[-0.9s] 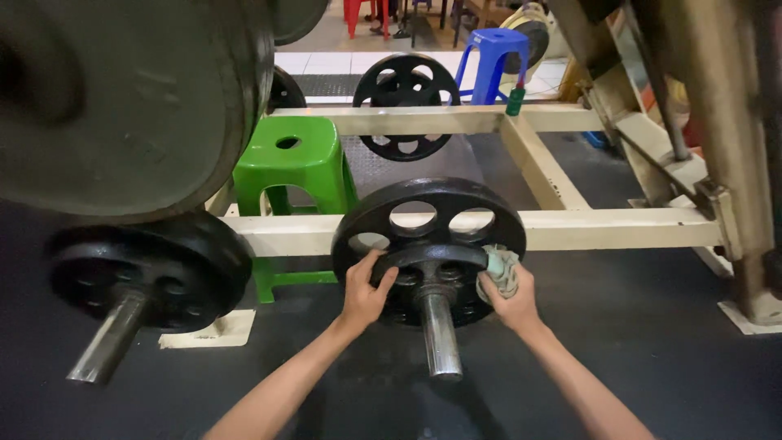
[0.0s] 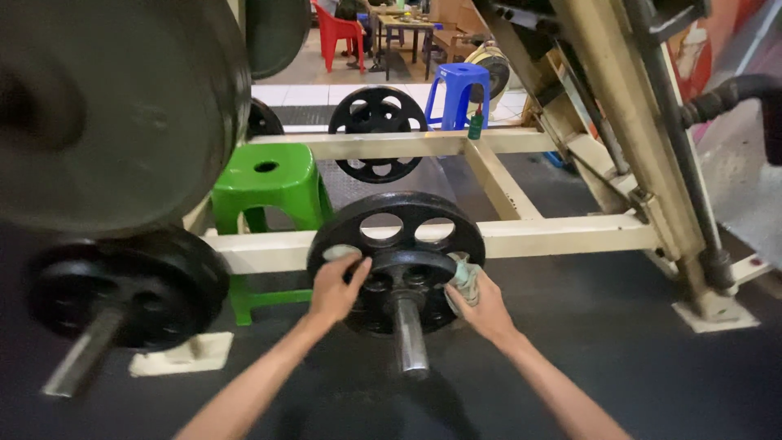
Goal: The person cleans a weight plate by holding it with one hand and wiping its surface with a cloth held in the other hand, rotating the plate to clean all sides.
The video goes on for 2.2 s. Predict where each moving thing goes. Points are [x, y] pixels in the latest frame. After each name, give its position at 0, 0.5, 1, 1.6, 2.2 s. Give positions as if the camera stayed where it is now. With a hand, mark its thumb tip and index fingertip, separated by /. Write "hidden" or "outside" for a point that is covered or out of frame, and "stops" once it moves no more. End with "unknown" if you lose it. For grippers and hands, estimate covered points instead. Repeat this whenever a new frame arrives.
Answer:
pale green cleaning cloth: [464, 280] [461, 249] [439, 260] [526, 303] [569, 328]
left hand: [369, 263]/[361, 256] [402, 259]/[394, 252] [403, 262]/[394, 250] [511, 349]/[526, 273] [537, 310]/[512, 290]
right hand: [448, 287]/[455, 272] [438, 261]/[464, 230] [423, 270]/[439, 241] [537, 334]/[555, 267] [618, 315]/[605, 321]

